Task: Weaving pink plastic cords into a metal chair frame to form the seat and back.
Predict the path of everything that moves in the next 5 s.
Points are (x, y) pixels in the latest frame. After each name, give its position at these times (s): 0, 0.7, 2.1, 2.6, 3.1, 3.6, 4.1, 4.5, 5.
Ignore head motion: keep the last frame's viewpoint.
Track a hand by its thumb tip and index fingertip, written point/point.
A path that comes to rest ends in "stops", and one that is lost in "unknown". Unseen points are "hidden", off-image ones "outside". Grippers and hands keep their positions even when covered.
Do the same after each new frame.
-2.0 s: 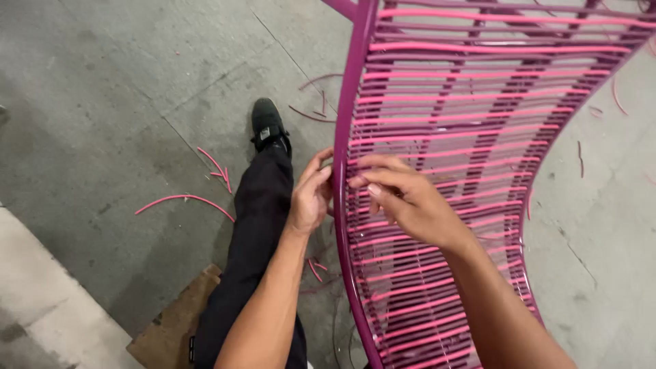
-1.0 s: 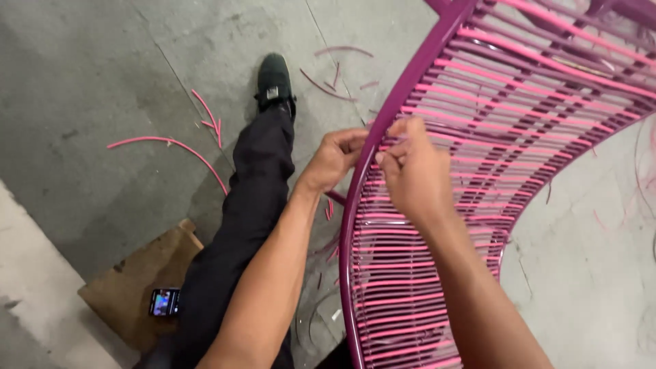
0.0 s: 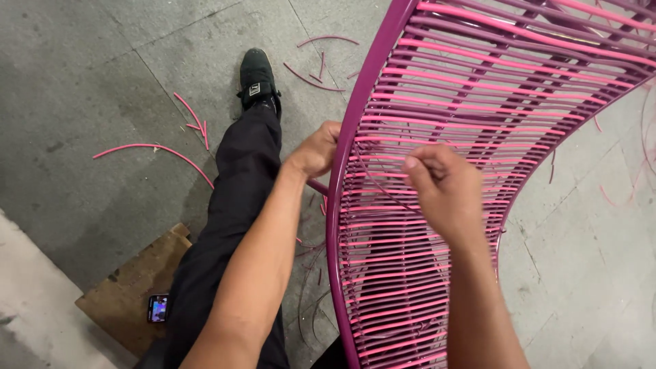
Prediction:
purple metal chair with pink woven cords: (430, 174) (445, 164) (452, 207) (444, 197) (428, 190) (436, 188) (431, 187) (444, 180) (429, 166)
long purple plastic cord: (384, 188) (371, 156) hidden (409, 158) (381, 144) (372, 136) (368, 139) (352, 151) (386, 148)
left hand: (361, 148)/(369, 144) (345, 165)/(349, 122) (381, 138)/(371, 100) (371, 143)/(365, 116) (359, 142)/(352, 112) (345, 128)/(356, 113) (355, 135)/(363, 116) (357, 134)/(364, 117) (340, 119)/(354, 107)
right hand: (408, 162)/(409, 158) (377, 167)/(386, 172) unknown

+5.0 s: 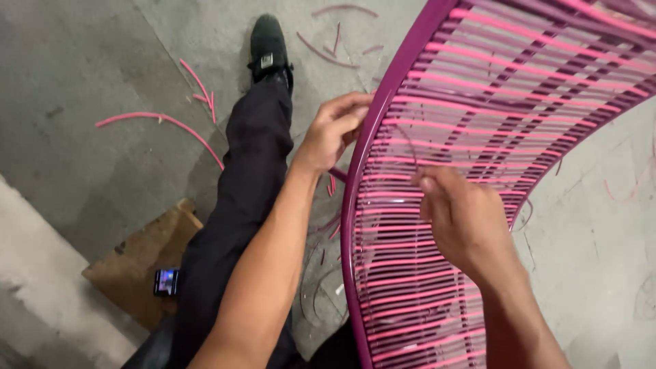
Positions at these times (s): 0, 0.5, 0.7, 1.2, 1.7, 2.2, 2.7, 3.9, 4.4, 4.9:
purple metal chair with pink woven cords: (451, 169) (449, 189) (455, 187) (471, 187) (442, 189) (463, 189) (452, 184) (454, 197) (458, 213) (459, 205)
long purple plastic cord: (410, 149) (393, 144) (390, 139) (388, 142) (403, 179) (387, 140) (446, 153) (530, 222) (475, 197) (434, 179)
left hand: (363, 115)/(377, 104) (369, 130)/(380, 115) (373, 136)/(383, 119) (377, 132)/(384, 118) (378, 125)/(390, 122) (374, 135)/(386, 132) (378, 134)/(365, 96) (383, 125)/(373, 92) (376, 148)/(360, 111) (369, 158)/(354, 124)
right hand: (427, 183)/(420, 176) (402, 149)/(403, 140) (396, 137)/(406, 131) (397, 137)/(416, 116) (447, 161)/(448, 159) (405, 135)/(408, 133) (537, 202)/(495, 200) outside/(627, 329) unknown

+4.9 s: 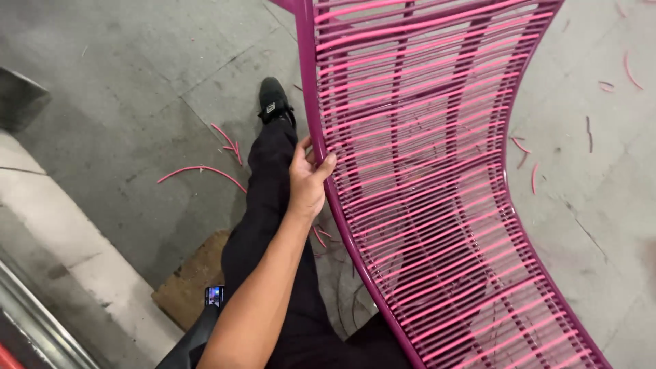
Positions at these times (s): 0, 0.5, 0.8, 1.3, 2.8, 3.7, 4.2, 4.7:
purple metal chair with pink woven cords: (425, 179) (417, 171) (411, 164) (407, 151) (430, 162) (407, 173) (414, 171) (412, 176)
long purple plastic cord: (366, 153) (350, 152) (329, 159) (323, 143) (340, 153) (354, 144) (380, 147) (398, 150)
left hand: (334, 157)/(320, 134) (332, 160)/(324, 135) (317, 145)/(326, 132) (322, 151)/(329, 132) (321, 159)/(320, 134) (344, 140)/(320, 115) (344, 145)/(329, 121) (343, 152)/(333, 131)
right hand: (586, 230)/(580, 230) (363, 157)/(364, 156) (331, 157)/(324, 152) (326, 139)/(325, 119) (349, 146)/(354, 143) (408, 184)/(409, 209) unknown

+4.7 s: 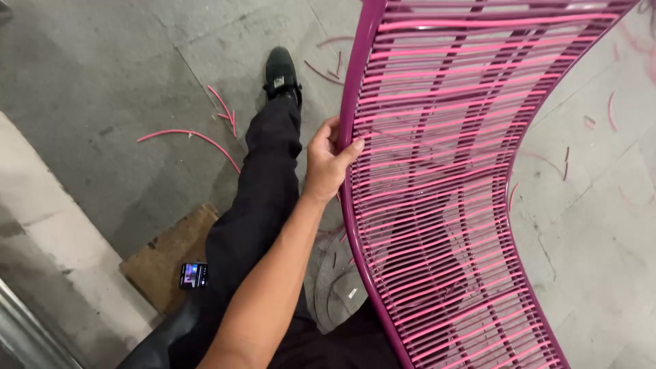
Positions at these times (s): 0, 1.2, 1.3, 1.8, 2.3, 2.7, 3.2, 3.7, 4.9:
purple metal chair with pink woven cords: (430, 179) (420, 171) (421, 173) (426, 160) (416, 171) (414, 179) (433, 163) (435, 168) (434, 171)
long purple plastic cord: (420, 149) (367, 181) (353, 185) (359, 130) (384, 152) (380, 138) (380, 130) (383, 133) (396, 123)
left hand: (362, 141)/(353, 116) (343, 124)/(350, 112) (343, 123)/(350, 109) (345, 127)/(352, 106) (352, 114)/(362, 114) (352, 132)/(360, 125) (322, 101)/(338, 87) (344, 103)/(347, 98) (349, 99)/(352, 96)
right hand: (625, 252)/(614, 239) (361, 128)/(365, 108) (364, 125)/(368, 105) (358, 119)/(372, 93) (420, 124)/(427, 116) (403, 131)/(408, 120) (393, 146)/(397, 154) (425, 138)/(408, 151) unknown

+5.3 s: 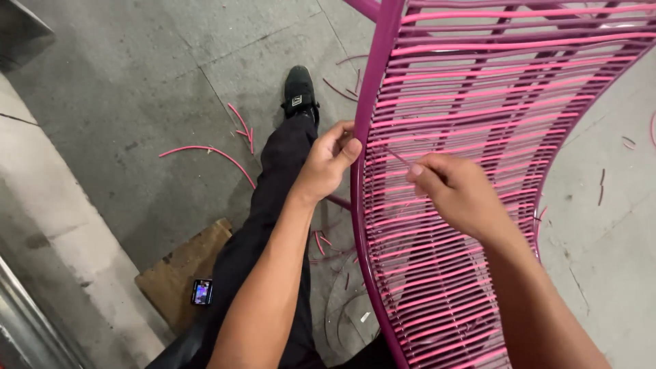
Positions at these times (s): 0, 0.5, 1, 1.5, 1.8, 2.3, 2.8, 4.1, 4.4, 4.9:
purple metal chair with pink woven cords: (451, 184) (443, 194) (455, 191) (433, 196) (453, 206) (441, 208) (435, 204) (450, 203) (448, 198) (436, 182)
long purple plastic cord: (400, 158) (379, 159) (374, 160) (410, 197) (379, 173) (392, 177) (392, 162) (445, 192) (404, 142) (367, 156)
left hand: (359, 143)/(368, 129) (346, 145)/(361, 131) (371, 150)/(376, 135) (372, 144)/(378, 136) (368, 163)/(378, 156) (353, 150)/(349, 123) (353, 137)/(348, 117) (363, 135)/(363, 117) (361, 138)/(361, 118) (348, 135)/(357, 124)
right hand: (412, 174)/(408, 178) (383, 157)/(382, 147) (372, 157)/(389, 133) (464, 158)/(469, 153) (395, 162)/(399, 151) (402, 203)/(411, 211) (427, 180)/(410, 196) unknown

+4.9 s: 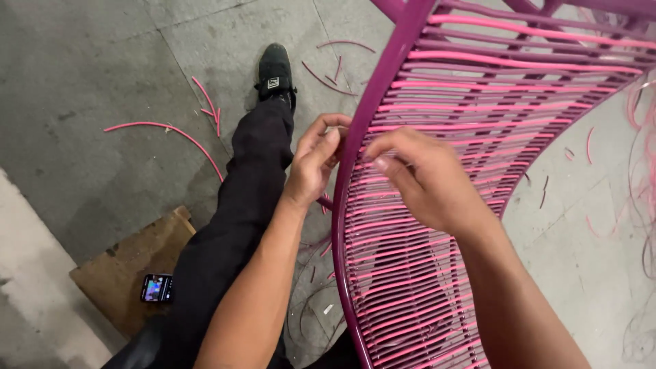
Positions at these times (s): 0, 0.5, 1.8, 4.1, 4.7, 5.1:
purple metal chair with pink woven cords: (430, 190) (438, 185) (455, 200) (446, 201) (435, 194) (443, 193)
long purple plastic cord: (364, 160) (358, 139) (377, 153) (414, 152) (372, 160) (375, 145)
left hand: (342, 135)/(352, 122) (350, 134)/(356, 120) (344, 144)/(358, 114) (356, 129)/(363, 115) (353, 133)/(360, 114) (356, 139)/(364, 114)
right hand: (380, 163)/(373, 155) (362, 146)/(364, 125) (389, 147)/(397, 142) (616, 274)/(637, 255) (381, 168)/(373, 156) (381, 144)/(380, 138)

